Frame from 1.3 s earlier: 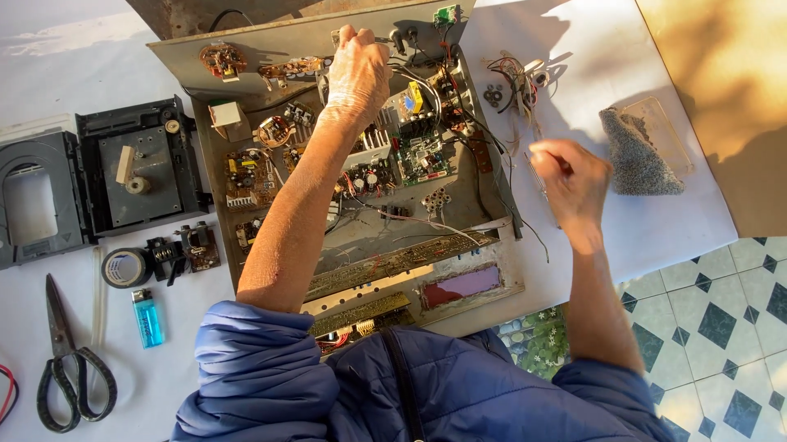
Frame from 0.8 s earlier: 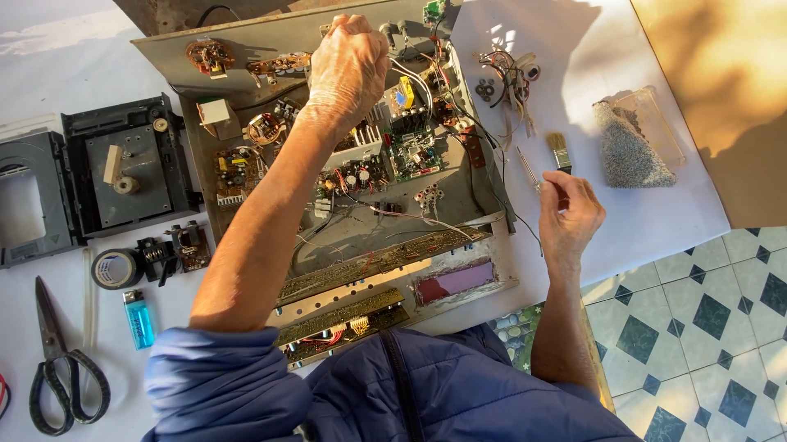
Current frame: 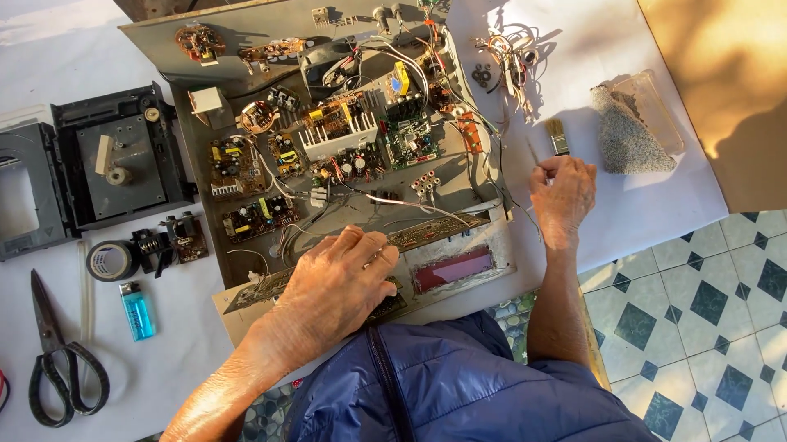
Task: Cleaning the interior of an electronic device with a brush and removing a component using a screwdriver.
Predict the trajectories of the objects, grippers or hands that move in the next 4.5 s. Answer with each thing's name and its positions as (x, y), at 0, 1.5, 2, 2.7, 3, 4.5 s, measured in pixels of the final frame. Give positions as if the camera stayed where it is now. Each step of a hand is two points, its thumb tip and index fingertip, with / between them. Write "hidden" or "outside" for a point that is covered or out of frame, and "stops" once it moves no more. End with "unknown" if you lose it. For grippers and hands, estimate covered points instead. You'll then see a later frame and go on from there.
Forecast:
clear-handled tester screwdriver: (541, 172) (395, 211) (382, 216) stops
left hand: (393, 282)/(389, 254) (408, 268)/(424, 267) (397, 273)/(414, 269) stops
right hand: (541, 171)/(546, 171) (468, 64)/(462, 74) (452, 75)/(449, 63) (446, 67)/(446, 63) (453, 63)/(450, 59) (449, 61)/(453, 65)

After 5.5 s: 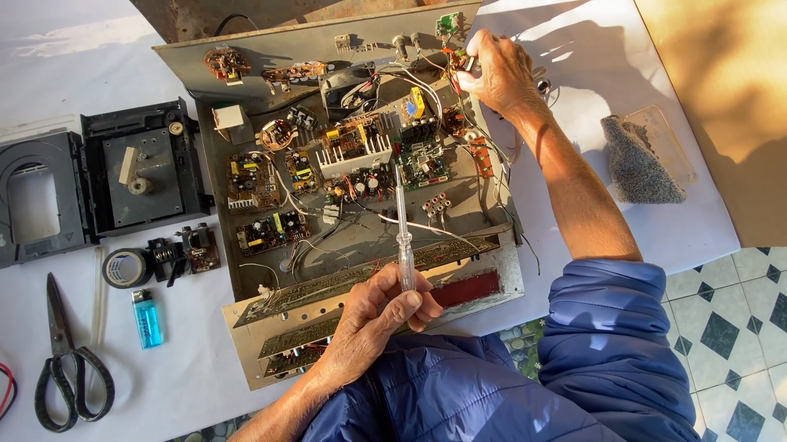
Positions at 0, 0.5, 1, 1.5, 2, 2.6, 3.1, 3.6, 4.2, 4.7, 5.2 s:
clear-handled tester screwdriver: (403, 236) (403, 236) (404, 235) (393, 229) (373, 223) (343, 176) (328, 169) (340, 156) (403, 176) (481, 172) (483, 174)
small circuit board component with green part: (464, 63) (461, 57) (477, 54) (483, 52) (484, 74) (428, 187) (384, 218) (386, 212) (416, 238) (406, 220) (367, 187)
left hand: (414, 294)/(431, 293) (414, 295)/(428, 293) (414, 295)/(430, 294) (407, 287)/(424, 287) (391, 275)/(408, 277) (364, 215)/(386, 212) (358, 201)/(377, 194) (364, 197)/(382, 193) (422, 218)/(434, 222) (384, 202)/(407, 183) (351, 205)/(361, 160)
right hand: (463, 76)/(476, 58) (479, 63)/(464, 47) (478, 62)/(473, 43) (482, 60)/(481, 42) (479, 85)/(484, 59) (429, 207)/(433, 171) (372, 237)/(379, 199) (393, 220)/(385, 177) (452, 210)/(394, 191) (462, 174)/(471, 158) (500, 190)/(497, 177)

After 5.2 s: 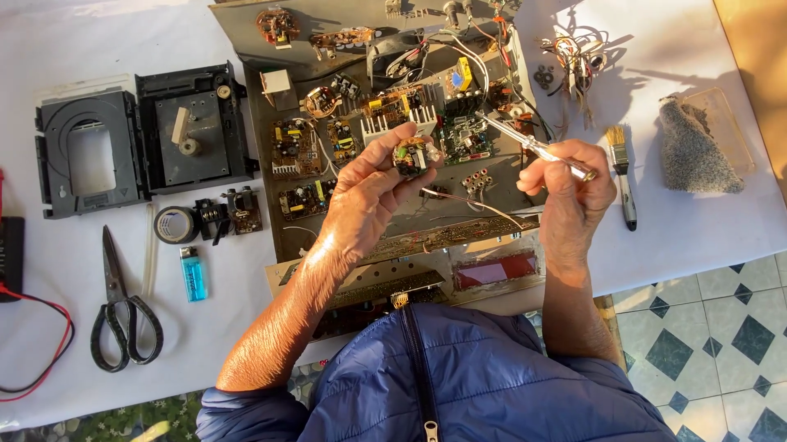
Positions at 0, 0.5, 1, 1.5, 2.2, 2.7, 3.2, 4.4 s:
clear-handled tester screwdriver: (536, 147) (499, 165) (479, 166) (479, 158) (492, 155) (477, 181) (467, 175) (472, 162)
small circuit board component with green part: (414, 156) (410, 154) (405, 153) (407, 150) (406, 149) (406, 145) (404, 147) (400, 143)
left hand: (398, 173)/(411, 127) (393, 168)/(405, 132) (390, 164)/(403, 127) (390, 165)/(401, 129) (389, 166)/(401, 124) (394, 161)/(400, 122) (394, 159)/(400, 119) (391, 157)/(398, 116)
right hand: (554, 164)/(551, 151) (542, 189)/(525, 168) (506, 191)/(496, 170) (509, 183)/(498, 163) (521, 180)/(508, 159) (492, 217)/(487, 193) (474, 208)/(472, 185) (484, 190)/(485, 163)

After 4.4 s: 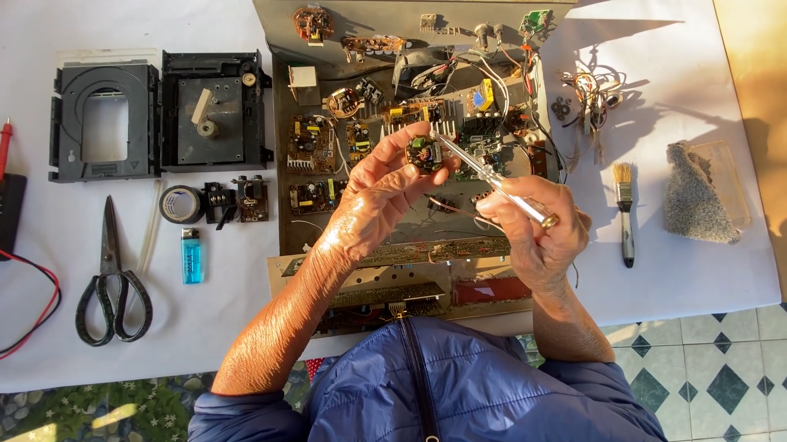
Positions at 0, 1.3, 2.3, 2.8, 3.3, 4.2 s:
clear-handled tester screwdriver: (494, 180) (484, 194) (489, 174) (529, 166) (531, 162) (491, 186)
left hand: (414, 165)/(425, 127) (409, 165)/(412, 116) (405, 158)/(413, 124) (403, 154)/(417, 120) (412, 165)/(416, 126) (425, 168)/(423, 128)
right hand: (503, 209)/(507, 183) (491, 220)/(500, 199) (497, 197)/(496, 178) (539, 195)/(536, 166) (551, 213)/(547, 160) (502, 202)/(499, 187)

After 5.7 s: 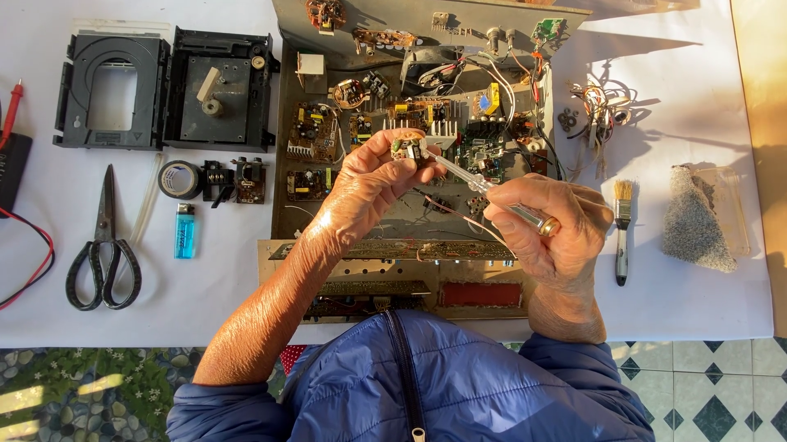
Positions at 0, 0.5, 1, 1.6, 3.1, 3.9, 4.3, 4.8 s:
clear-handled tester screwdriver: (489, 189) (496, 184) (489, 181) (490, 185) (492, 180) (496, 171) (496, 165) (498, 174)
small circuit board component with green part: (409, 151) (411, 151) (413, 156) (411, 157) (415, 160) stops
left hand: (416, 163)/(420, 133) (415, 162)/(421, 131) (417, 168)/(428, 133) (417, 167)/(426, 134) (416, 172)/(428, 138) (418, 179)/(434, 144) stops
right hand: (496, 209)/(496, 191) (504, 205)/(504, 187) (500, 199)/(497, 182) (509, 200)/(503, 182) (506, 190)/(504, 175) (523, 180)/(514, 165) (528, 170)/(517, 154) (533, 180)/(521, 167)

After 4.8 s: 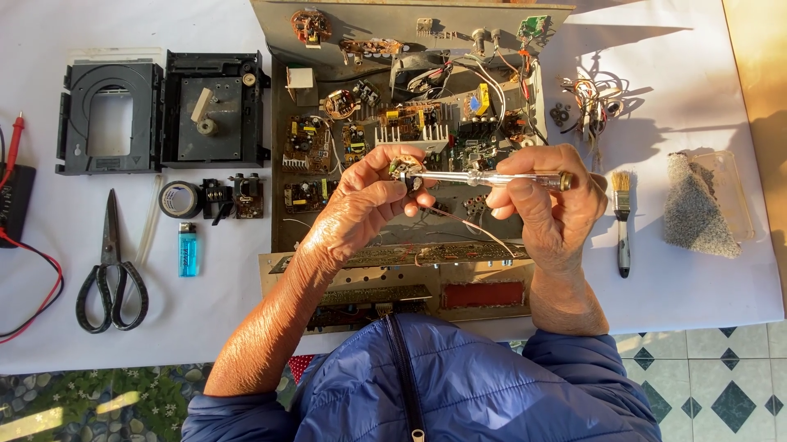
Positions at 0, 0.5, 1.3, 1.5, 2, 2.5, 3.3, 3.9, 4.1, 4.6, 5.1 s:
clear-handled tester screwdriver: (486, 178) (485, 183) (484, 191) (481, 193) (500, 201) (496, 198) (499, 216) (498, 200) (502, 210) (520, 190) (506, 202)
right hand: (520, 182)/(508, 169) (517, 183)/(506, 176) (511, 194)/(502, 185) (505, 195)/(499, 188) (537, 211)/(520, 196) (523, 214)/(519, 199) (540, 221)/(527, 207) (525, 212)/(520, 197) (533, 219)/(521, 204) (559, 221)/(547, 195) (544, 226)/(532, 203)

